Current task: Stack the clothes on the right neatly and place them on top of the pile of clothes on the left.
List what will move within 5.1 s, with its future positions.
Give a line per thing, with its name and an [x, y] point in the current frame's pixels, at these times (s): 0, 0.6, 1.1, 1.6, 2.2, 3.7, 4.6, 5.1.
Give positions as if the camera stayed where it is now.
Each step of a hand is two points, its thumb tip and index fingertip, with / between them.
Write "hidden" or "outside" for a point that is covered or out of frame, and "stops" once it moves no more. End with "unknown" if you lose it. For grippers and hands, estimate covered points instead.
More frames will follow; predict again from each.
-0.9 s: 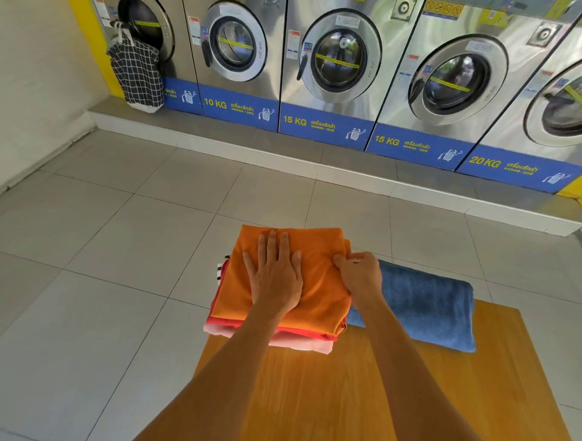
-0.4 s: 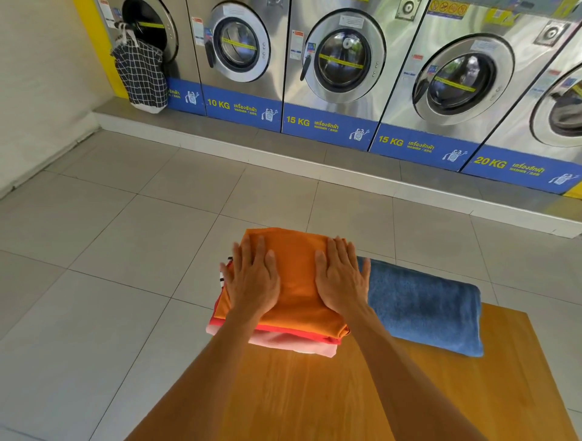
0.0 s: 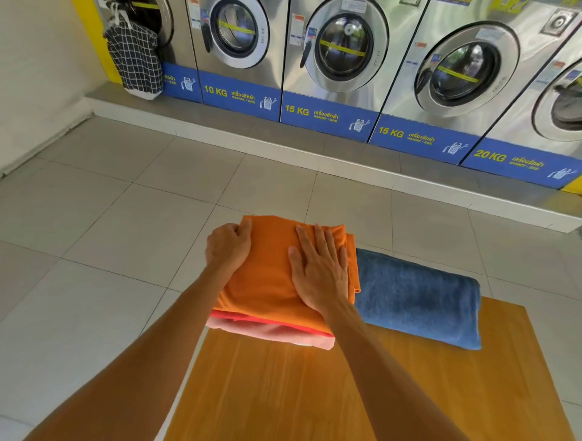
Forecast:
left hand: [246, 217]/[244, 238] [237, 221]/[235, 216] [253, 238]/[236, 223] [254, 208]/[251, 232] [243, 222]/[238, 241] [337, 250]/[333, 231] [331, 253]/[323, 227] unknown
right hand: [294, 247]/[304, 223] [310, 248]/[339, 236] [336, 252]/[352, 234] [289, 257]/[301, 231] [285, 260]/[301, 233] [331, 312]/[329, 332] [351, 224]/[350, 225] unknown

